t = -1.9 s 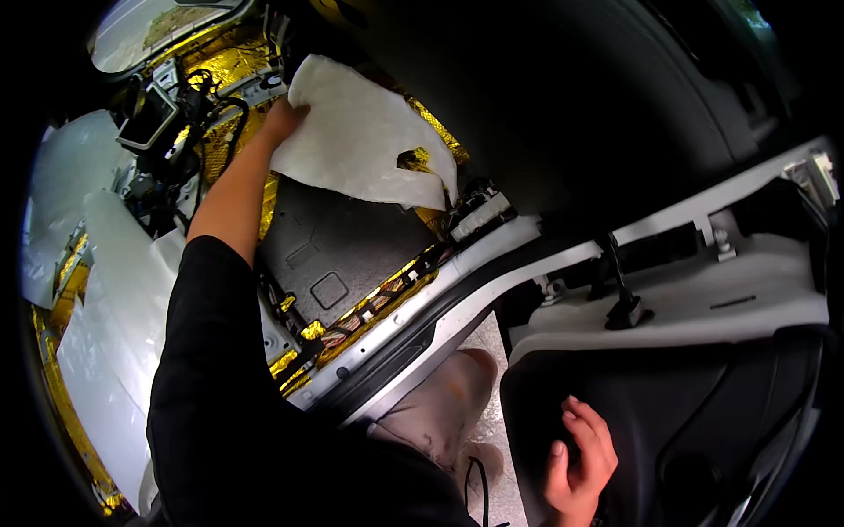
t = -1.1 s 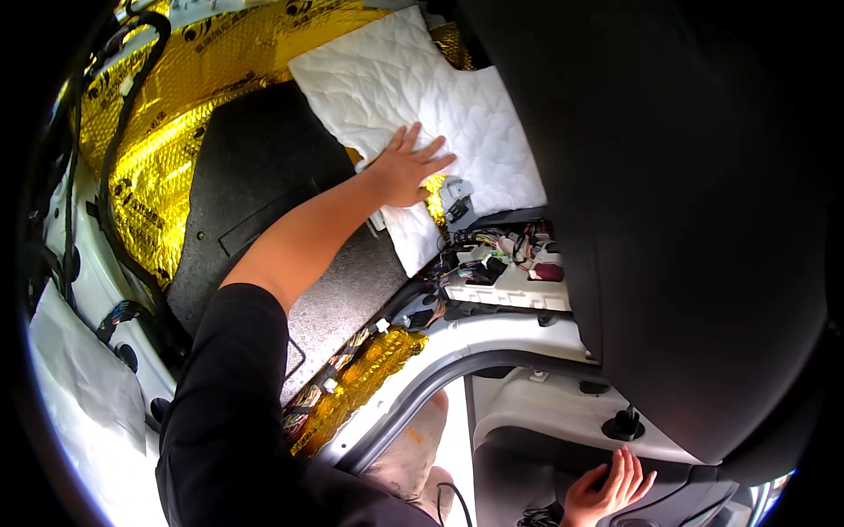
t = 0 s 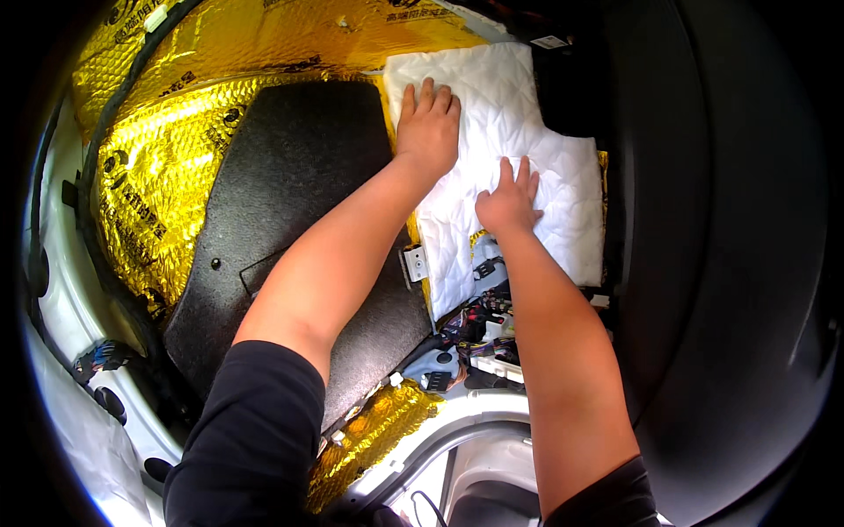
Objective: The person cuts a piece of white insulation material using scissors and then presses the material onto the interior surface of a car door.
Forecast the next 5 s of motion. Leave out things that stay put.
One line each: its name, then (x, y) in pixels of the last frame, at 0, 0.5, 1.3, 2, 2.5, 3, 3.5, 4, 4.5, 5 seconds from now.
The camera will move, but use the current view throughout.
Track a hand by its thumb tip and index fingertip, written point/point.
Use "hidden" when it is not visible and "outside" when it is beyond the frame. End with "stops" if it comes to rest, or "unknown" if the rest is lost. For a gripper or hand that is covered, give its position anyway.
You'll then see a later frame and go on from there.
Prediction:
white notched insulation piece: (488, 161) (480, 173) (480, 176) (477, 175) (475, 178) (478, 175) (483, 177) (489, 176) stops
left hand: (447, 123)/(453, 94) (448, 140)/(457, 101) (446, 134)/(443, 88) (448, 137)/(447, 88) (450, 137)/(443, 89) (447, 136)/(442, 88) (447, 131)/(445, 86) (450, 138)/(442, 87) (452, 136)/(444, 88) (441, 133)/(436, 87)
right hand: (489, 193)/(506, 161) (475, 96)/(473, 81) (458, 93)/(462, 89) (460, 85)/(460, 85) (469, 93)/(474, 87) (480, 90)/(478, 87) (480, 88)/(479, 87) (499, 88)/(505, 84) (505, 83)/(511, 80) (506, 82)/(513, 81)

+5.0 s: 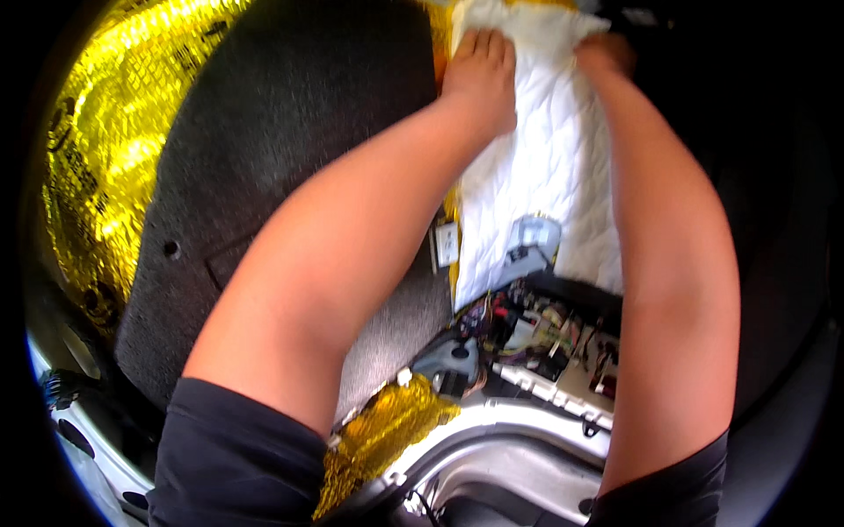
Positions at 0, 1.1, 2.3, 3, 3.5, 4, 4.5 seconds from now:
white notched insulation piece: (543, 145) (541, 148) (545, 377) (404, 498) (382, 499) (379, 512) (380, 513)
left hand: (498, 88)/(503, 34) (510, 84)/(505, 31) (466, 404)/(542, 401) outside outside outside outside
right hand: (577, 50)/(583, 51) (583, 61)/(599, 53) (355, 488)/(354, 460) (390, 505)/(387, 496) (406, 517)/(404, 507) (323, 445)/(338, 437) (325, 454)/(342, 448)

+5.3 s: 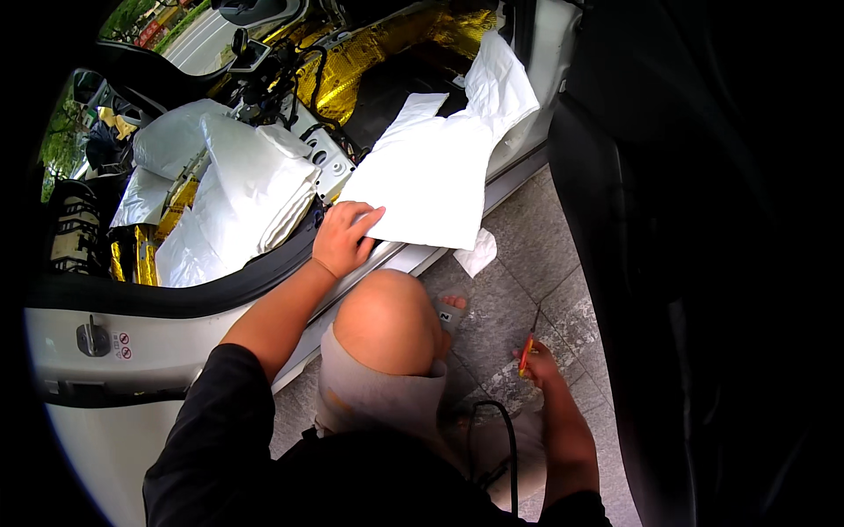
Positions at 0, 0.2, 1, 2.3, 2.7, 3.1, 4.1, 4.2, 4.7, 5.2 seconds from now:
white notched insulation piece: (433, 161) (436, 162) (434, 161) (428, 185) stops
scissors with orange and yellow handles: (530, 343) (514, 335) (466, 325) (463, 319) (463, 322) (461, 323) (459, 325) (459, 326) (464, 316) (461, 308)
left hand: (366, 235)/(383, 210) (366, 235)/(383, 211) (383, 227)/(384, 213) (449, 263)/(447, 279) (450, 263)/(444, 283) (450, 263)/(445, 282) (452, 261)/(449, 269) (452, 261)/(449, 269) (449, 261)/(447, 274) (452, 263)/(448, 279)
right hand: (518, 354)/(525, 342) (501, 355)/(504, 332) (452, 338)/(454, 326) (447, 331)/(449, 321) (445, 331)/(448, 326) (444, 332)/(447, 331) (445, 334)/(442, 343) (445, 335)/(443, 344) (455, 324)/(446, 329) (447, 317)/(445, 324)

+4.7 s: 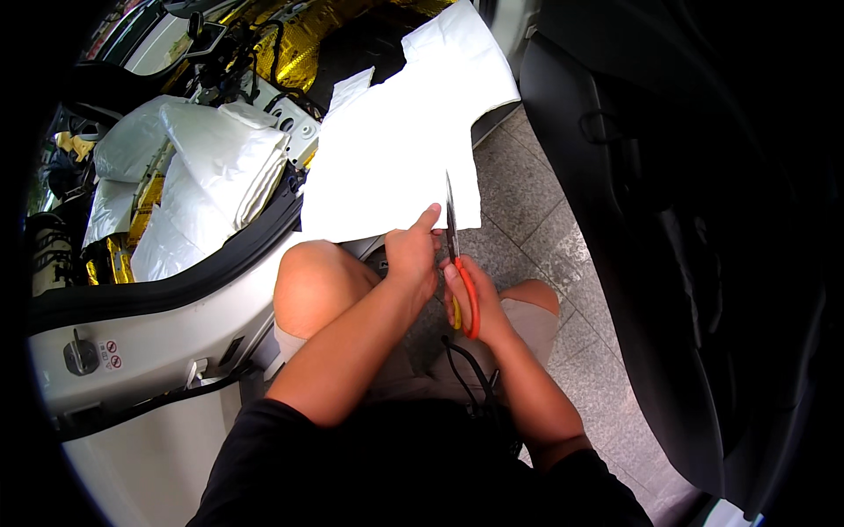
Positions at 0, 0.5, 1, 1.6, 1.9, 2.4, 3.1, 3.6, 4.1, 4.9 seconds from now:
scissors with orange and yellow handles: (455, 258) (451, 250) (452, 247) (440, 230) (438, 230) (444, 236) (445, 226) (458, 228) (457, 232) (449, 232)
right hand: (448, 266)/(439, 273) (439, 259)/(438, 268) (443, 258)/(435, 260) (428, 242)/(421, 227) (425, 239)/(415, 227) (441, 244)/(433, 254) (444, 231)/(432, 250) (460, 238)/(444, 241) (444, 254)/(447, 234) (441, 250)/(436, 246)

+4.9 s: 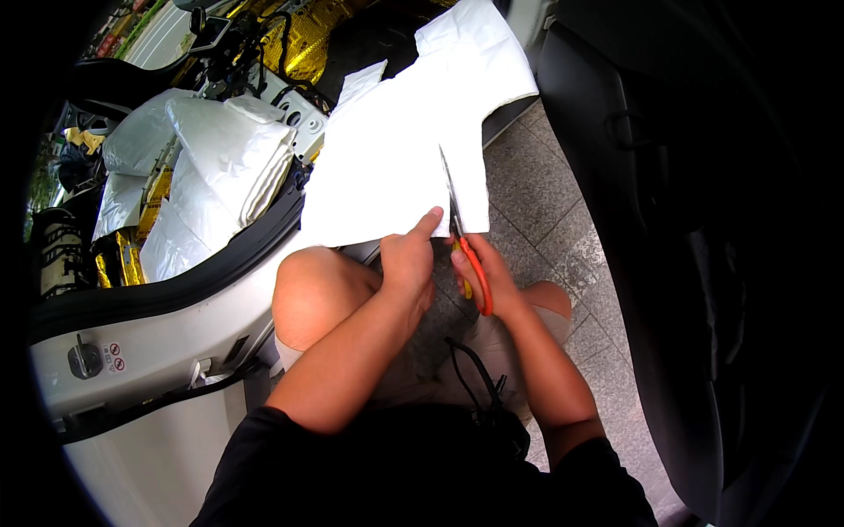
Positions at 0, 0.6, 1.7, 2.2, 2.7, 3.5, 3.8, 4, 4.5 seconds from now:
white notched insulation piece: (414, 132) (409, 135) (375, 163) (355, 180) (350, 181) (341, 189) (338, 189) (340, 194) (344, 192)
scissors with orange and yellow handles: (460, 235) (487, 227) (417, 237) (375, 261) (361, 265) (363, 262) (362, 267) (363, 283) (389, 285)
left hand: (439, 204)/(437, 215) (430, 209)/(427, 209) (351, 247)/(349, 245) (332, 258)/(336, 260) (315, 253)/(324, 260) (312, 268)/(320, 279) (314, 269)/(321, 280) (320, 272)/(326, 281) (315, 262)/(320, 267)
right hand: (451, 254)/(447, 248) (502, 231)/(471, 244) (426, 255)/(420, 259) (383, 284)/(379, 281) (369, 287)/(364, 281) (378, 287)/(361, 277) (371, 286)/(362, 286) (370, 305)/(360, 301) (399, 310)/(385, 301)

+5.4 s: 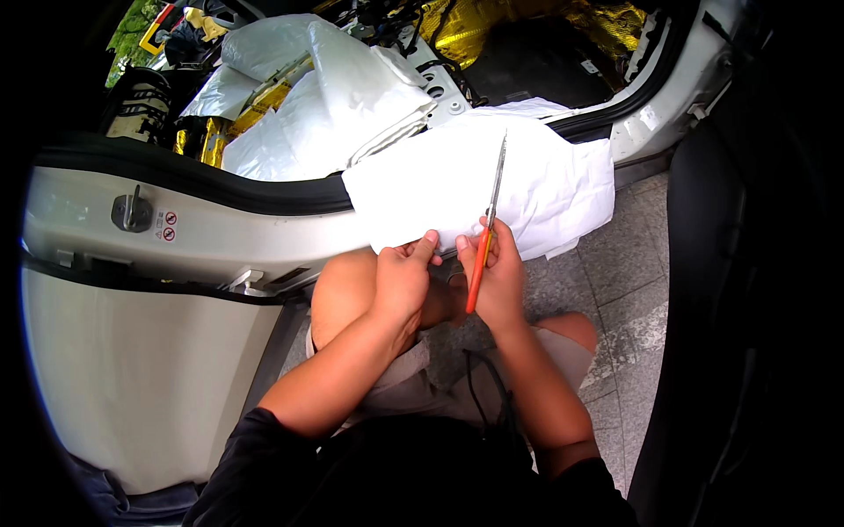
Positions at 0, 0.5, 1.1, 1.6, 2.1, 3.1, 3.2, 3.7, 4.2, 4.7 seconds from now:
white notched insulation piece: (483, 179) (480, 180) (488, 185) (529, 203) (559, 212) (552, 215) stops
scissors with orange and yellow handles: (489, 221) (512, 213) (546, 206) (610, 227) (540, 385) (515, 349) (514, 349) (511, 350) (520, 339) (526, 332)
left hand: (435, 231)/(441, 238) (440, 243)/(447, 251) (447, 282)/(459, 280) (488, 266)/(492, 260) (537, 297)/(531, 279) (525, 298)/(518, 281) (524, 297)/(517, 281) (520, 295)/(512, 277) (520, 292)/(513, 298) (519, 297)/(514, 293)
right hand: (457, 243)/(479, 225) (455, 218)/(502, 204) (494, 218)/(529, 200) (578, 241)/(597, 224) (512, 405)/(524, 375) (494, 357)/(498, 353) (493, 358)/(496, 354) (487, 359)/(493, 357) (500, 345)/(502, 345) (506, 341)/(506, 338)

